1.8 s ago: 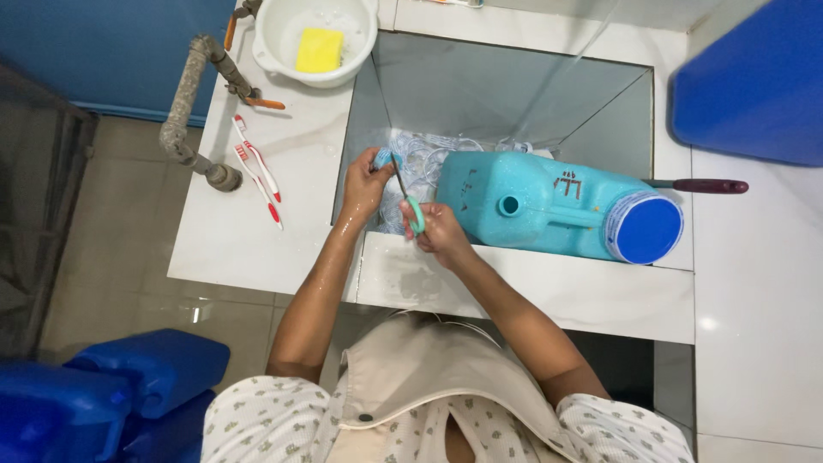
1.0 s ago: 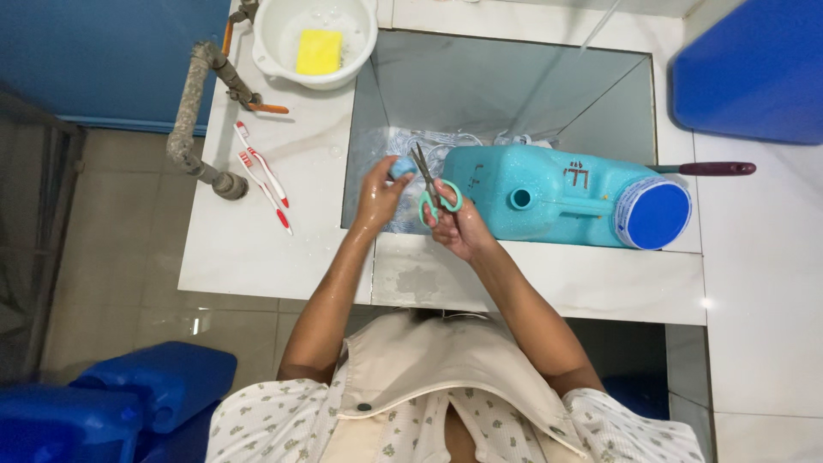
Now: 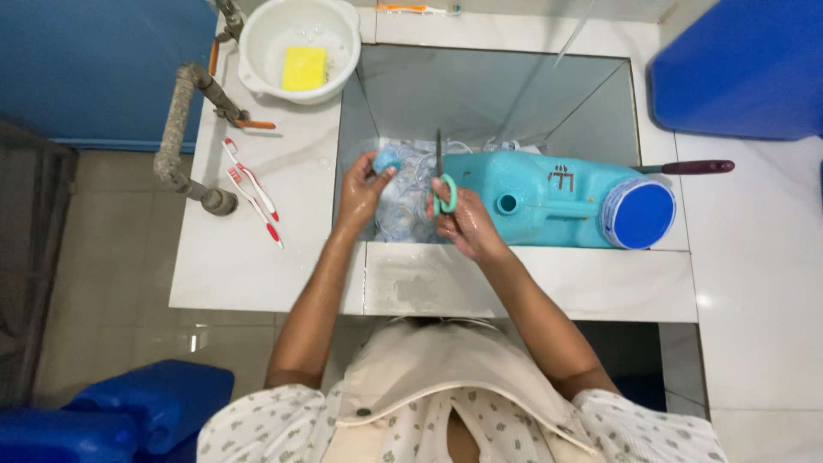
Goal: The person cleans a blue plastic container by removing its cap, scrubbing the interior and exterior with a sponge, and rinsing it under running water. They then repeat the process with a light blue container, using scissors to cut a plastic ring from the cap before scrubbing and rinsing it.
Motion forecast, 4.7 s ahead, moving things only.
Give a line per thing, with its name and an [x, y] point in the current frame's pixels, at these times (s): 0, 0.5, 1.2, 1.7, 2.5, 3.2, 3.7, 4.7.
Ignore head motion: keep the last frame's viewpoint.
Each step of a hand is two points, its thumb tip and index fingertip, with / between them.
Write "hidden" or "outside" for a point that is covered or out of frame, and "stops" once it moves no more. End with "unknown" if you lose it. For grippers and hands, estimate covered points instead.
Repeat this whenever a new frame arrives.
light blue water container: [540, 199] [540, 199] [540, 199] [540, 199] [444, 198] [423, 200] stops
large dark blue lid: [640, 215] [640, 215] [640, 215] [640, 215] [491, 205] [470, 207] [465, 211] [237, 197]
small light blue cap: [386, 161] [402, 173] [418, 182] [362, 165] [300, 173] stops
green-handled scissors: [441, 179] [409, 181] [466, 125] [567, 85] [517, 209] [550, 160] [489, 181] [307, 151]
large clear plastic seal ring: [611, 207] [611, 207] [611, 207] [611, 207] [529, 169] [447, 115] hidden hidden
left hand: [400, 173]/[396, 161] [409, 187]/[406, 173] [428, 194]/[421, 188] [361, 150]/[353, 153] [471, 185]/[470, 170] [398, 140]/[387, 138] [445, 200]/[440, 183] [229, 212]/[207, 183]
right hand: [438, 181]/[435, 195] [419, 187]/[427, 174] [454, 143]/[459, 135] [566, 101]/[577, 92] [501, 201]/[518, 183] [538, 159]/[532, 152] [467, 186]/[479, 172] [317, 151]/[320, 150]

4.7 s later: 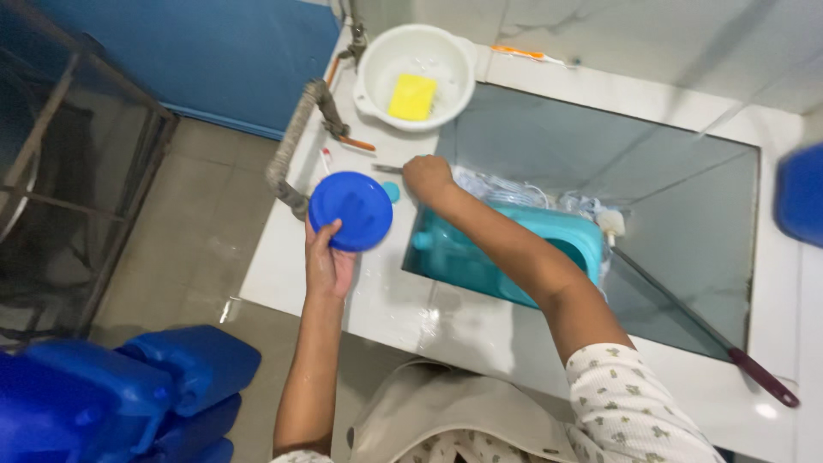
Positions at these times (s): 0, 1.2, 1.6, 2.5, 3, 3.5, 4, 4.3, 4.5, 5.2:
light blue water container: [508, 255] [508, 255] [508, 255] [544, 225] [584, 218] [563, 206] [570, 196] [576, 197] [538, 198] [510, 220]
large dark blue lid: [350, 211] [484, 167] [447, 171] [361, 179] stops
yellow sponge: [413, 98] [473, 180] [455, 154] [624, 165] [585, 173] [551, 180] [546, 190] [547, 185] [520, 242] [540, 191]
left hand: [339, 223]/[323, 190] [458, 155]/[489, 155] [434, 156]/[452, 152] [520, 245]/[514, 229] [576, 231]/[562, 215] [544, 186]/[515, 200] [550, 178]/[524, 176] [551, 186]/[532, 174] [496, 176]/[475, 179] [458, 187]/[440, 205]
right hand: [414, 173]/[416, 173] [481, 176]/[484, 153] [456, 153]/[457, 146] [600, 161]/[593, 150] [616, 165]/[621, 160] [552, 194]/[555, 184] [545, 227]/[541, 209] [528, 223]/[524, 213] [518, 259]/[516, 237] [542, 209]/[547, 201]

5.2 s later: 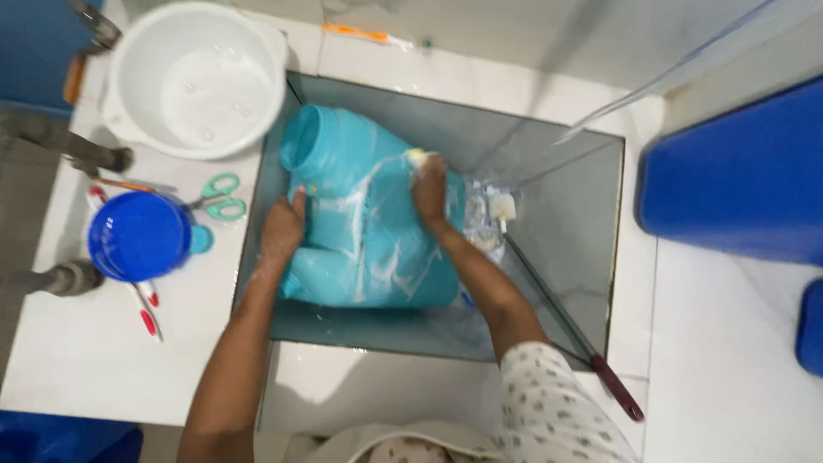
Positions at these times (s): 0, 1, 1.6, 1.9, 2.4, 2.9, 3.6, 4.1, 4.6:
light blue water container: [370, 216] [365, 196] [386, 219] [388, 233] [383, 228] [379, 226] [375, 217] [378, 223] [394, 246]
yellow sponge: [418, 161] [389, 92] [409, 92] [445, 105] [456, 198] [424, 114] [494, 178] [459, 222] [382, 224]
left hand: [302, 187]/[294, 205] [298, 175]/[290, 192] [354, 190]/[341, 204] [368, 204]/[357, 215] [358, 177]/[337, 147] [360, 194]/[339, 178] [348, 195]/[332, 180] [323, 176]/[311, 175] [380, 182]/[360, 155]
right hand: [416, 187]/[421, 176] [395, 131]/[394, 117] [402, 120]/[407, 99] [441, 117]/[443, 101] [415, 221]/[413, 203] [407, 114]/[412, 116] [473, 175]/[476, 169] [442, 211]/[446, 211] [382, 240]/[380, 210]

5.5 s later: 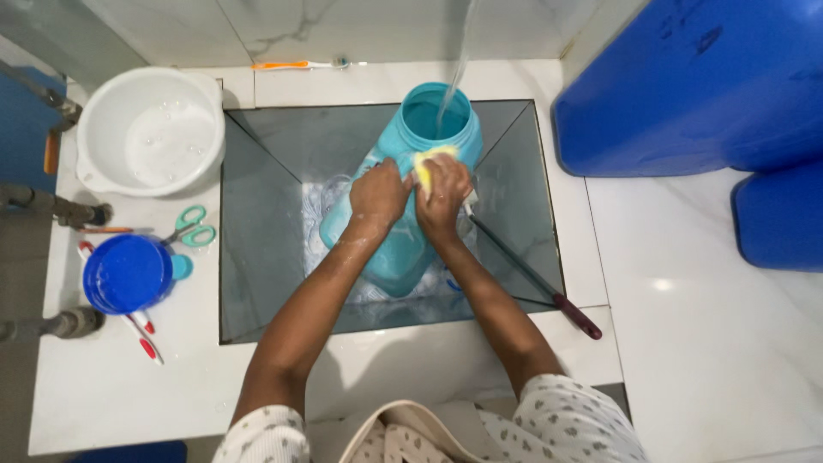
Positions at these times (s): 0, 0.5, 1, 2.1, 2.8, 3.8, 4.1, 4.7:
light blue water container: [405, 193] [398, 198] [395, 199] [389, 191] [430, 177] [383, 224] [387, 246] [411, 262]
yellow sponge: [433, 166] hidden hidden hidden hidden [413, 200] hidden hidden
left hand: [412, 182]/[390, 182] [414, 187]/[395, 184] [401, 182]/[382, 175] [399, 180]/[382, 175] [456, 136]/[450, 117] [379, 229]/[371, 218] [389, 253]/[383, 255] [406, 348]/[398, 351]
right hand: [437, 175]/[449, 159] [406, 123]/[421, 125] [397, 130]/[419, 144] [431, 92]/[425, 92] [443, 70]/[430, 79] [436, 147]/[429, 152] [466, 251]/[465, 250] [442, 222]/[439, 220]

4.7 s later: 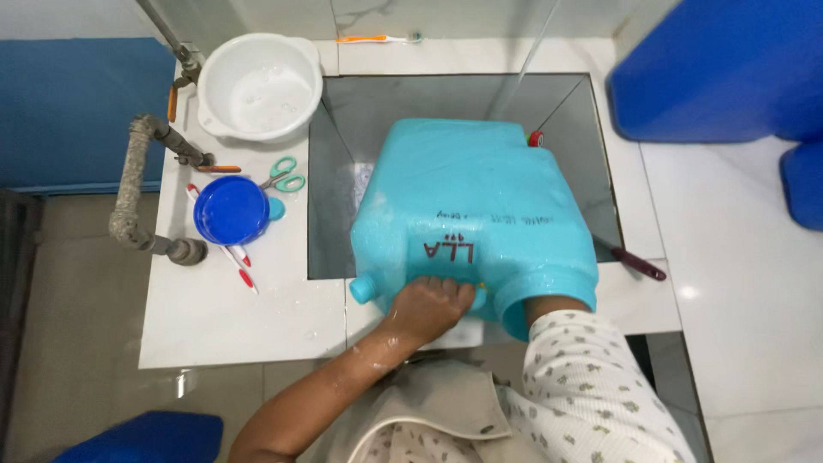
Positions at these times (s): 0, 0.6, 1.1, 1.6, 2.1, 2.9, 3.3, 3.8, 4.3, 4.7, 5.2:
light blue water container: [469, 219] [471, 221] [432, 203] [436, 182] [447, 153] [463, 146] [403, 176] [396, 183] [353, 173] [288, 197] [244, 190]
yellow sponge: hidden hidden [509, 210] [258, 95] stops
orange and white toothbrush: [378, 39] [378, 39] [378, 39] [378, 39] [378, 39] [378, 39] [357, 31] [427, 82] [513, 139] [494, 165] [476, 150]
left hand: [461, 301]/[453, 303] [478, 248]/[475, 252] [449, 206]/[452, 205] [432, 186]/[425, 174] [454, 135]/[436, 134] [488, 114]/[474, 101] [396, 179]/[381, 172] [377, 200]/[366, 186] [256, 187]/[242, 169] [159, 179]/[142, 175] [145, 186]/[130, 186]
right hand: [485, 201]/[482, 200] [502, 203]/[497, 202] [520, 201]/[512, 200] [362, 81]/[355, 56] [506, 38]/[498, 48] [464, 30]/[454, 32] [376, 43]/[370, 36] [437, 66]/[433, 72] [512, 145]/[507, 148] [497, 181]/[483, 164] [469, 167]/[463, 149]

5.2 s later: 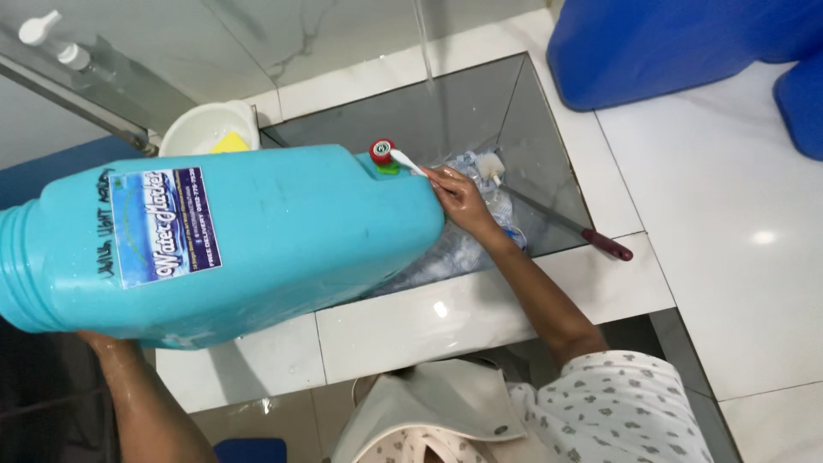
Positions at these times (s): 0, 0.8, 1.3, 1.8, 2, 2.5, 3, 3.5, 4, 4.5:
light blue water container: [225, 242] [230, 239] [238, 241] [292, 234] [301, 262] [285, 291] [290, 294] [373, 222] [416, 191] [443, 173]
orange and white toothbrush: [427, 174] [435, 145] [446, 142] [442, 142] [463, 148] [453, 190] [589, 179] [588, 171] hidden hidden
left hand: [130, 259]/[119, 261] [128, 247]/[120, 254] [129, 250]/[122, 259] [163, 256]/[155, 268] [182, 279]/[165, 291] [254, 295]/[237, 315] [263, 295]/[254, 322] [348, 198]/[341, 196] [422, 162]/[403, 149] [436, 153]/[433, 122]
right hand: [433, 186]/[424, 169] [437, 149]/[427, 140] [443, 145]/[431, 138] [444, 151]/[436, 147] [461, 153]/[456, 149] [458, 187]/[455, 180] [601, 181]/[602, 181] [422, 87]/[421, 94] [423, 79]/[418, 90] [434, 82]/[425, 89]

